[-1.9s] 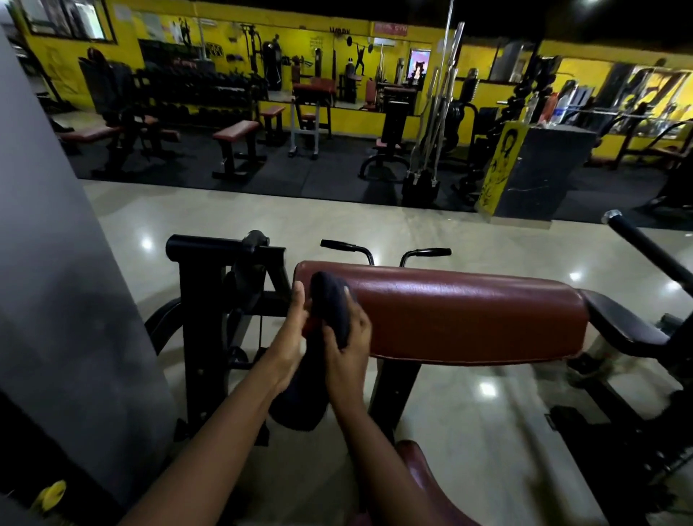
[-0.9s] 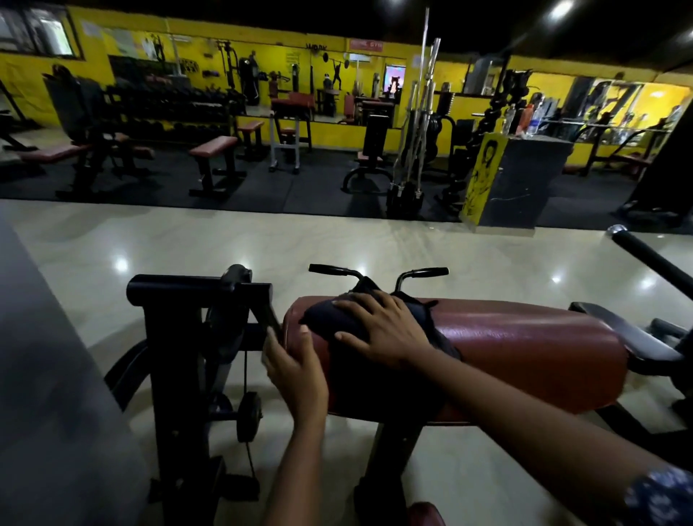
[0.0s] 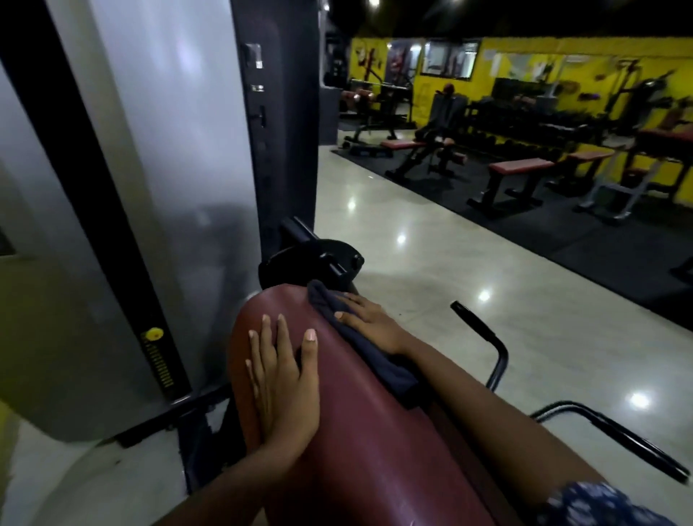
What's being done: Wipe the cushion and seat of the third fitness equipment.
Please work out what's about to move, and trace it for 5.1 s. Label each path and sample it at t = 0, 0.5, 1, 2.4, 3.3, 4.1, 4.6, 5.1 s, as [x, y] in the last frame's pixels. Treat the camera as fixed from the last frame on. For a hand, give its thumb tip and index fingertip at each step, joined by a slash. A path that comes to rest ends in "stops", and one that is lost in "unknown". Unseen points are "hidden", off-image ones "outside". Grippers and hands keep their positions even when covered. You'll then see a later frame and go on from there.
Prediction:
dark navy cleaning cloth: [363, 342] [368, 329] [393, 418] outside outside outside outside outside
left hand: [308, 334]/[273, 308] [313, 335]/[276, 307] [322, 340]/[284, 318] outside/[465, 499] [381, 479]/[400, 432] outside outside outside
right hand: [337, 317]/[332, 295] [347, 310]/[352, 292] [348, 374]/[350, 334] outside outside/[446, 525] outside outside outside

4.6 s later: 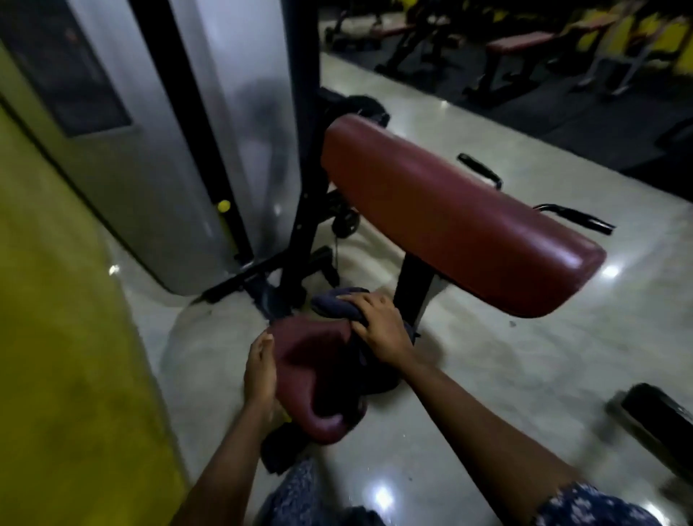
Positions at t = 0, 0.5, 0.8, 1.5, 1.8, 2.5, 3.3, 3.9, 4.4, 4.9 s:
dark navy cleaning cloth: [363, 331] [319, 390] [313, 385] [290, 347] [315, 337] [325, 332] [361, 340] [353, 389] [321, 411] [283, 352]
left hand: [269, 340]/[268, 333] [255, 417]/[253, 414] [254, 397]/[271, 387] [261, 375]/[265, 376] [264, 370]/[267, 371] [276, 360]/[269, 372] [276, 363]/[271, 372] [275, 364]/[267, 374] [252, 415]/[270, 412] [254, 385]/[270, 377]
right hand: [350, 318]/[341, 297] [286, 404]/[286, 376] [277, 399]/[269, 380] [258, 361]/[248, 353] [281, 328]/[280, 311] [287, 315]/[301, 308] [355, 317]/[384, 318] [333, 369]/[358, 350] [293, 440]/[286, 401] [256, 384]/[256, 372]

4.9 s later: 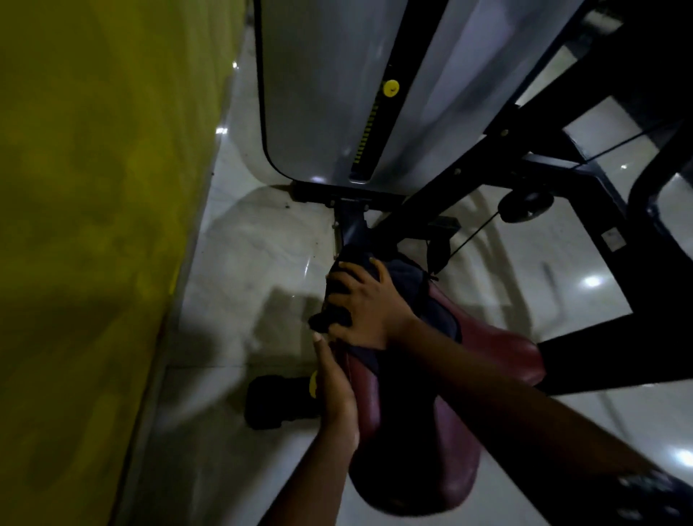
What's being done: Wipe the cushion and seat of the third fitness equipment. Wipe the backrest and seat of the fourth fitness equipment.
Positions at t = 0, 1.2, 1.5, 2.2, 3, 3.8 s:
dark navy cleaning cloth: [388, 314] [451, 388] [436, 391] outside hidden outside
left hand: [323, 333]/[345, 335] [347, 330]/[342, 341] [347, 341]/[351, 345] outside unknown
right hand: [326, 333]/[328, 312] [404, 400]/[406, 345] [390, 385]/[397, 337] outside unknown

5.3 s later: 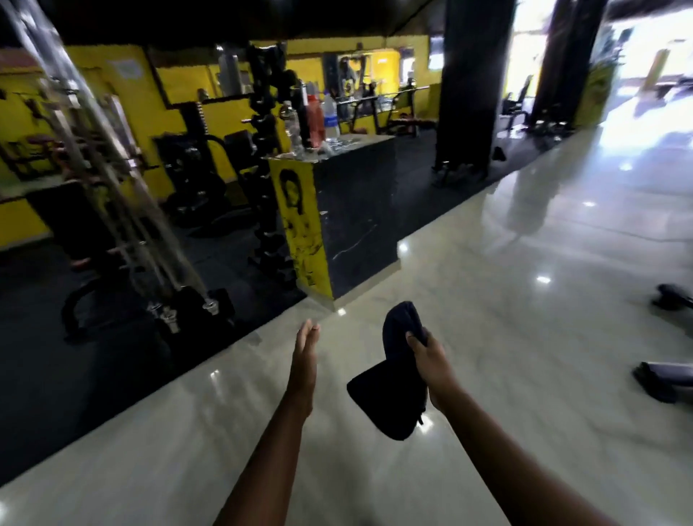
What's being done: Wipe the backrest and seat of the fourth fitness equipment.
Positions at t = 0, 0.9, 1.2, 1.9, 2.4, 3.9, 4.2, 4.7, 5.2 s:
dark navy cleaning cloth: [394, 375] [531, 197] [569, 162] [639, 138] outside outside outside outside outside
left hand: [315, 328]/[309, 318] [500, 157]/[498, 157] [537, 136]/[538, 136] [627, 107]/[631, 108] [686, 94]/[690, 95] outside outside outside outside
right hand: [407, 332]/[401, 327] [548, 170]/[550, 173] [585, 140]/[589, 143] [658, 118]/[661, 120] outside outside outside outside outside

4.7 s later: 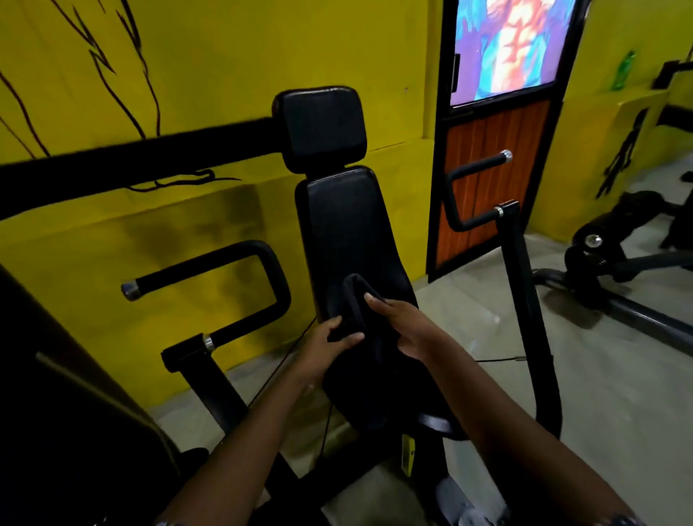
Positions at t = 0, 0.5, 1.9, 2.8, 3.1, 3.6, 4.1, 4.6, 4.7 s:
dark navy cleaning cloth: [366, 349] [348, 297] [324, 193] [336, 187] [350, 181] [323, 201] [355, 189] [357, 229] [335, 225]
left hand: [363, 334]/[350, 313] [325, 282]/[332, 256] [295, 185]/[305, 187] [302, 192]/[298, 188] [304, 194]/[296, 190] [297, 193]/[295, 196] [318, 200]/[301, 190] [303, 239]/[283, 237] [304, 242]/[292, 242]
right hand: [361, 299]/[352, 306] [362, 265]/[360, 259] [310, 209]/[314, 182] [318, 187]/[321, 173] [338, 183]/[339, 168] [312, 196]/[326, 184] [338, 184]/[347, 167] [346, 220]/[360, 218] [324, 221]/[339, 209]

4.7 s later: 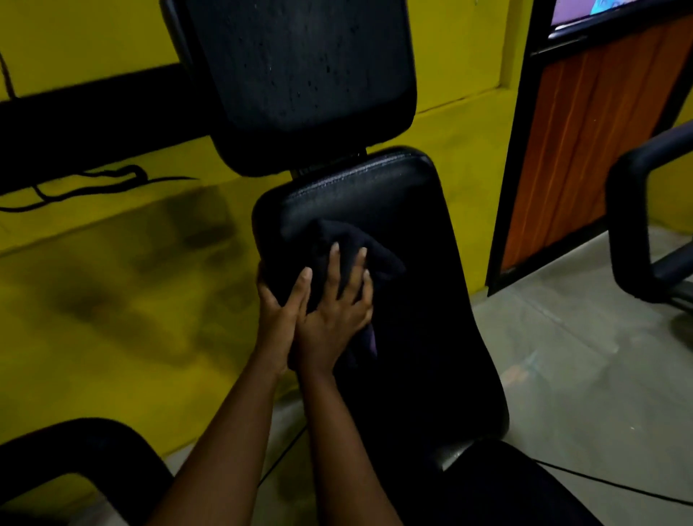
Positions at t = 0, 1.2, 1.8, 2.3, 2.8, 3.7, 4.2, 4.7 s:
dark navy cleaning cloth: [346, 284] hidden [423, 442] [468, 390] [411, 457] [373, 454] [394, 253] [407, 181]
left hand: [294, 295]/[277, 289] [335, 344]/[307, 328] [360, 407]/[325, 383] [359, 408]/[320, 382] [359, 404]/[316, 382] [326, 400]/[293, 380] [319, 263]/[308, 216] [326, 244]/[311, 193]

